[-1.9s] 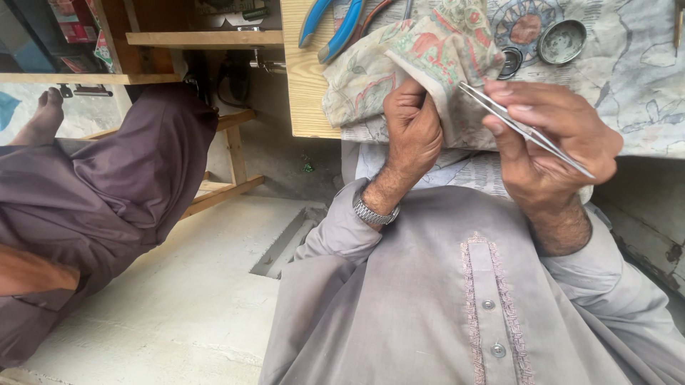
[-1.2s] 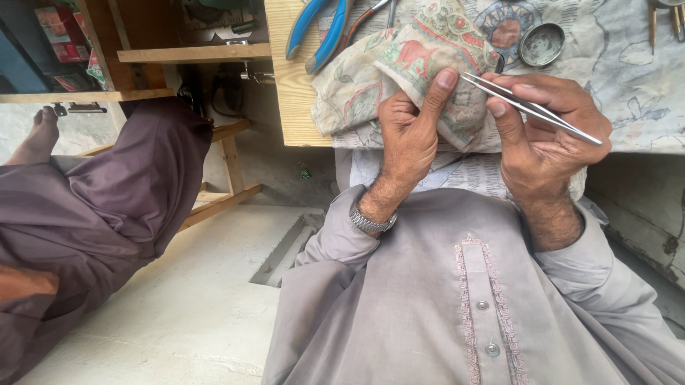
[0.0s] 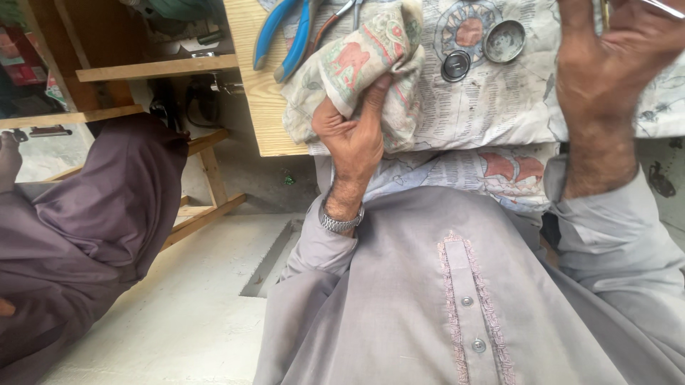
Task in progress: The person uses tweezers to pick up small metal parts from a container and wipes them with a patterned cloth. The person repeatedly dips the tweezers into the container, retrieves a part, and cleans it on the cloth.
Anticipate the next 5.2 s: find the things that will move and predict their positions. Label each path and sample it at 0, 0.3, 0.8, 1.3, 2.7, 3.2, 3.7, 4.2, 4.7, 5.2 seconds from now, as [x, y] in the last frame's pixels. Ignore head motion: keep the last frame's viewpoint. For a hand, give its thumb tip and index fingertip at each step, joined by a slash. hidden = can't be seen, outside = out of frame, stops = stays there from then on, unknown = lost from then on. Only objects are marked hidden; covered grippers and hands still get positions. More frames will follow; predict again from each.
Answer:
metal tweezers: [658, 5] [574, 65] [558, 66] [560, 65] [449, 105] [462, 98] [569, 63] [556, 68] [558, 66] [456, 100]
patterned cloth: [359, 73] [359, 75] [360, 78] [363, 80] [368, 80] [371, 79] [367, 81] [364, 84] [363, 85] [368, 81]
left hand: [383, 83]/[377, 65] [369, 77]/[371, 65] [370, 80]/[369, 63] [385, 79]/[386, 62] [368, 75]/[396, 66] [372, 74]/[396, 62] [368, 77]/[384, 56] [366, 80]/[383, 73] [363, 81]/[386, 69] [371, 73]/[396, 63]
right hand: [567, 18]/outside [545, 64]/[563, 45] [532, 67]/[551, 55] [533, 70]/[558, 55] [419, 95]/[435, 91] [438, 97]/[455, 87] [542, 62]/[564, 54] [532, 71]/[551, 60] [533, 71]/[554, 60] [433, 97]/[451, 92]

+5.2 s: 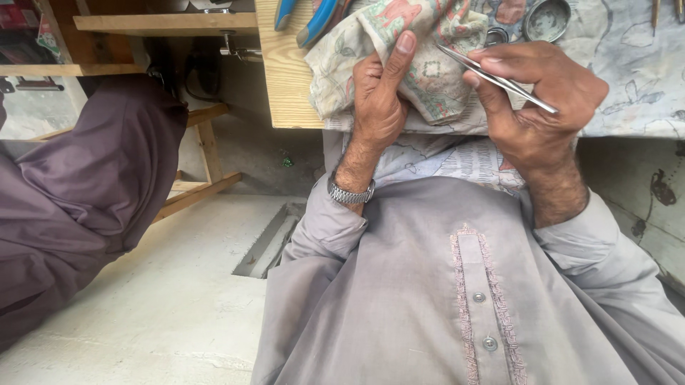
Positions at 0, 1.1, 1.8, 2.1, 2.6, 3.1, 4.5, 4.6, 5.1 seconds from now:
metal tweezers: [497, 78] [618, 46] [592, 58] [596, 57] [493, 78] [502, 76] [589, 49] [589, 50] [596, 50]
left hand: [403, 46]/[429, 40] [399, 48]/[424, 40] [395, 47]/[417, 39] [396, 48]/[418, 47] [400, 44]/[421, 31] [399, 45]/[422, 34] [391, 51]/[411, 43] stops
right hand: [471, 73]/[493, 68] [584, 54]/[619, 34] [565, 59]/[588, 50] [567, 58]/[593, 47] [465, 73]/[485, 63] [479, 75]/[500, 60] [561, 54]/[580, 42] [562, 54]/[582, 44] [570, 56]/[592, 44]

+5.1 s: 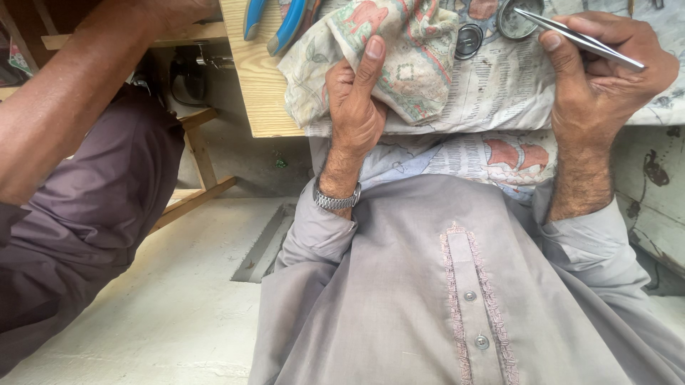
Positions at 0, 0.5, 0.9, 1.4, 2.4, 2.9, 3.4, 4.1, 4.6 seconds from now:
metal tweezers: [579, 38] [580, 40] [571, 39] [570, 38] [473, 74] [480, 76] [606, 58] [584, 52] [579, 55]
patterned cloth: [371, 59] [372, 57] [372, 57] [370, 57] [376, 55] [377, 55] [384, 50] [383, 53] [378, 52]
right hand: [553, 46]/[575, 33] [553, 49]/[576, 35] [545, 46]/[567, 35] [545, 49]/[564, 36] [446, 70]/[467, 61] [457, 73]/[480, 60] [576, 48]/[600, 33] [552, 45]/[577, 33] [550, 45]/[576, 36]

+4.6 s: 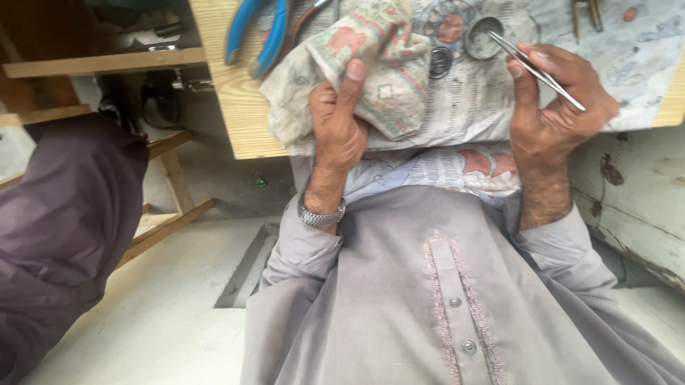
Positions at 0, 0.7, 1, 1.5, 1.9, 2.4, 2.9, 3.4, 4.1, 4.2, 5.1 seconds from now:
metal tweezers: [537, 71] [442, 98] [549, 80] [540, 69] [540, 69] [542, 67] [544, 68] [540, 67] [536, 88] [489, 107] [579, 57]
right hand: [510, 62]/[533, 54] [415, 94]/[434, 80] [517, 73]/[543, 56] [515, 61]/[535, 51] [518, 61]/[534, 50] [519, 58]/[537, 49] [522, 57]/[541, 52] [517, 58]/[538, 49] [494, 74]/[513, 68] [459, 91]/[477, 87] [547, 51]/[570, 34]

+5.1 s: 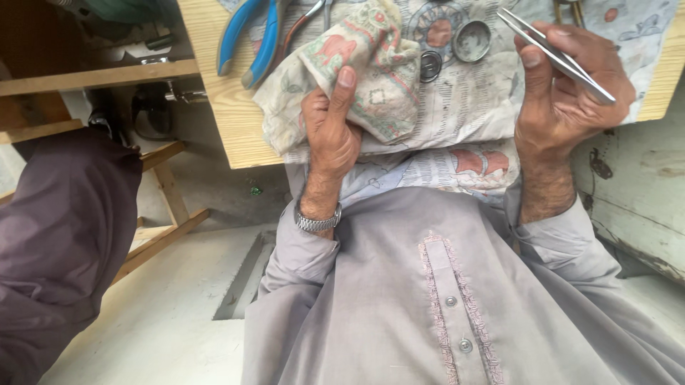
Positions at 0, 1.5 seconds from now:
metal tweezers: [557, 56] [545, 67]
right hand: [526, 51]/[547, 34] [519, 64]/[539, 53]

